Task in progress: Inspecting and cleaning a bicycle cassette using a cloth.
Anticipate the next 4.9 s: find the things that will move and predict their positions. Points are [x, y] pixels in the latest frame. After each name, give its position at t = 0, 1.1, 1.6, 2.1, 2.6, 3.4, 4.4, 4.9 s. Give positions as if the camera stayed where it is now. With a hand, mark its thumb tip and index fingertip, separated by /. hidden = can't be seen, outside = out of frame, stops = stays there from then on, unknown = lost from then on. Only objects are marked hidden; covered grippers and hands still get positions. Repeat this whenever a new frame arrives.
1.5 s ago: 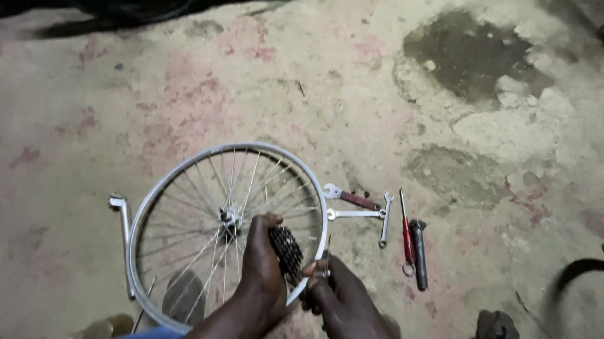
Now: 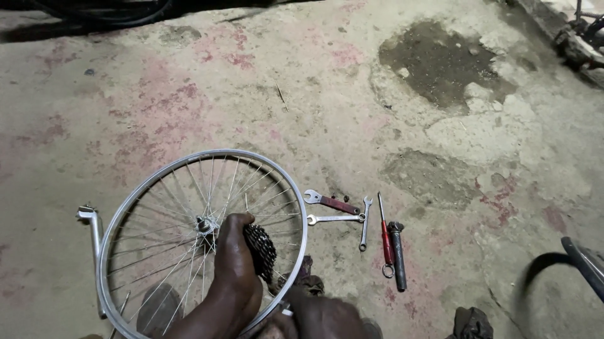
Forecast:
bicycle cassette: [261, 251] [261, 239] [269, 244] [275, 247] [273, 251] [266, 240] [271, 247] [275, 242]
thin metal pick: [284, 307] [317, 256] [313, 281] [305, 277] [304, 282] [311, 278] [309, 288] [306, 285]
left hand: [239, 220]/[255, 220] [242, 205]/[260, 208] [247, 210]/[271, 210] [249, 217]/[273, 218] [248, 221]/[273, 220] [236, 209]/[276, 193] [244, 207]/[275, 203] [236, 202]/[284, 191]
right hand: [280, 319]/[286, 294] [315, 267]/[314, 283] [306, 281]/[301, 292] [303, 280]/[299, 292] [300, 284]/[300, 294] [304, 277]/[299, 283] [303, 286]/[293, 281] [303, 285]/[293, 286]

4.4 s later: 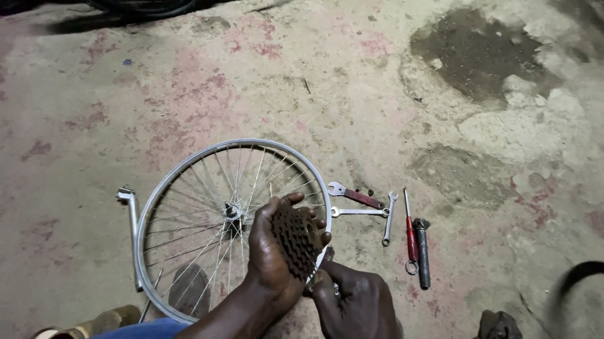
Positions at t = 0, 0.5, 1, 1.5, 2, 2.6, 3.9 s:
bicycle cassette: [296, 241] [300, 237] [300, 229] [301, 229] [304, 223] [302, 225] [301, 235]
thin metal pick: [332, 284] [329, 281] [333, 275] [330, 270] [321, 264] [350, 256] [327, 257]
left hand: [271, 200]/[302, 198] [264, 195]/[311, 186] [260, 186]/[299, 175] [276, 203]/[304, 187] [273, 192]/[295, 184] [269, 200]/[296, 193] [262, 204]/[301, 204]
right hand: [327, 282]/[316, 276] [327, 281]/[316, 281] [328, 272]/[327, 289] [327, 271]/[322, 278] [319, 264]/[319, 278] [344, 253]/[351, 274] [328, 263]/[331, 270]

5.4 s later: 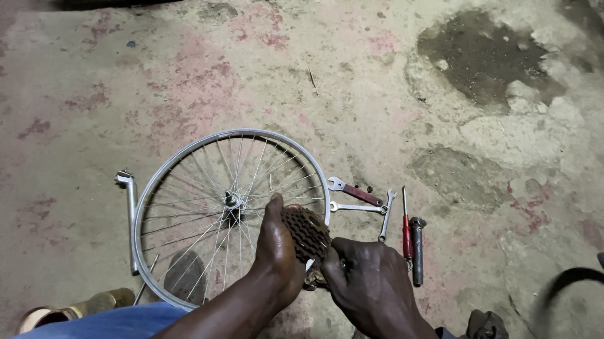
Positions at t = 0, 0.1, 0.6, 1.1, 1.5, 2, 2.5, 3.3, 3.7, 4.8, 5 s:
bicycle cassette: [305, 233] [305, 235] [306, 235] [313, 239] [310, 240] [304, 231] [301, 230] [301, 231] [304, 233] [310, 246] [310, 240]
thin metal pick: [332, 252] [332, 253] [333, 255] [335, 256] [334, 253] [335, 258] [346, 257] [336, 255] [334, 254] [343, 258] [336, 260]
left hand: [272, 199]/[298, 212] [275, 203]/[299, 212] [278, 211]/[297, 217] [285, 216]/[299, 227] [283, 215]/[294, 220] [277, 210]/[288, 219] [274, 209]/[295, 219] [272, 207]/[296, 218] [275, 209]/[295, 222] [293, 226]/[301, 220] [278, 215]/[295, 220]

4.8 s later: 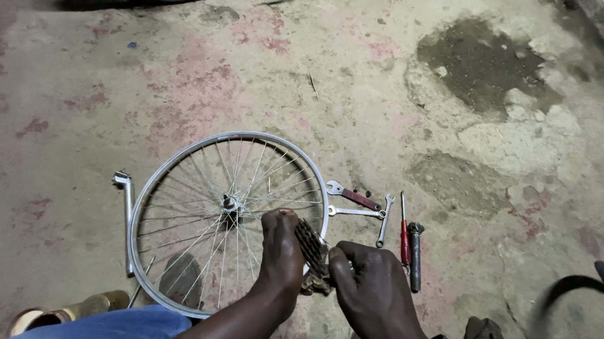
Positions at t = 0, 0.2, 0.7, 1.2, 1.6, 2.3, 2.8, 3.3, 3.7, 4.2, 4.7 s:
bicycle cassette: [311, 248] [310, 242] [316, 248] [317, 247] [316, 246] [316, 248] [306, 244] [308, 242] [301, 236] [302, 236] [313, 243]
thin metal pick: [343, 260] [336, 261] [355, 253] [338, 260] [362, 256] [337, 258] stops
left hand: [294, 227]/[301, 221] [278, 216]/[296, 221] [296, 218]/[295, 220] [298, 215]/[295, 216] [297, 220]/[298, 224] [294, 217]/[302, 223] [282, 212]/[315, 230] [282, 208]/[297, 223] [277, 202]/[292, 206] [269, 200]/[296, 213] [286, 209]/[302, 215]
right hand: [339, 257]/[336, 279] [332, 263]/[333, 278] [346, 245]/[343, 265] [334, 259]/[341, 276] [353, 251]/[349, 268] [335, 260]/[338, 276] [332, 262]/[328, 266] [328, 262]/[324, 270] [335, 262]/[334, 273] [332, 259]/[336, 275] [330, 261]/[328, 271]

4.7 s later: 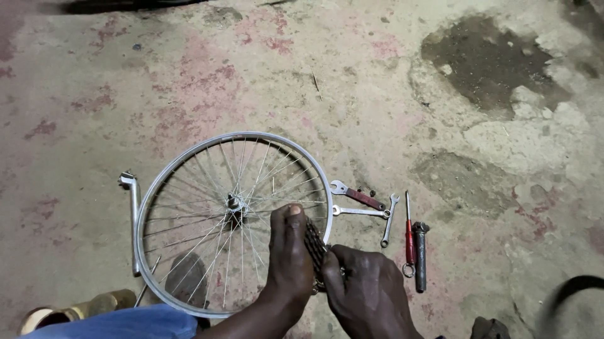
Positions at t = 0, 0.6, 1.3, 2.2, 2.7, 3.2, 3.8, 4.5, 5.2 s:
bicycle cassette: [315, 245] [317, 247] [307, 233] [314, 242] [311, 237] [313, 232] [311, 239] [302, 238] [307, 238]
left hand: [288, 211]/[305, 216] [291, 213]/[301, 215] [276, 200]/[294, 215] [298, 209]/[295, 206] [311, 226]/[301, 207] [308, 220]/[298, 204] [286, 206]/[307, 222] [279, 208]/[293, 222] [285, 215]/[294, 220]

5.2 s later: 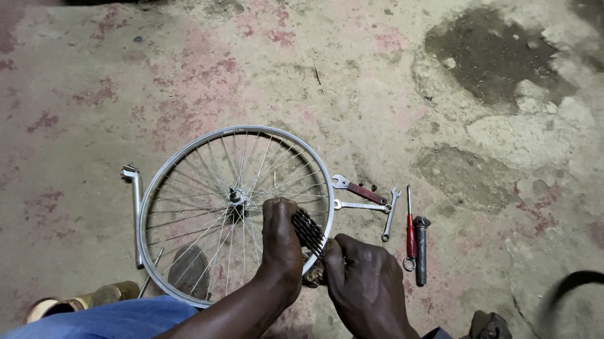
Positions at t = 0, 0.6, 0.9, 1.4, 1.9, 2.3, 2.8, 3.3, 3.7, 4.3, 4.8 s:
bicycle cassette: [308, 232] [308, 236] [312, 239] [311, 239] [313, 241] [314, 244] [311, 242] [317, 245] [316, 239] [307, 237] [306, 245]
left hand: [285, 209]/[294, 215] [283, 213]/[295, 216] [289, 214]/[296, 212] [286, 213]/[295, 210] [285, 211]/[295, 212] [292, 216]/[297, 212] [295, 217]/[297, 211] [297, 206]/[301, 199] [299, 204]/[315, 217] [286, 195]/[301, 204] [290, 210]/[301, 218]
right hand: [331, 248]/[331, 272] [332, 253]/[329, 270] [333, 250]/[330, 268] [334, 253]/[333, 272] [333, 250]/[330, 269] [331, 248]/[331, 271] [333, 252]/[333, 273] [335, 248]/[327, 273] [335, 243]/[325, 264] [329, 250]/[324, 272] [322, 255]/[318, 279]

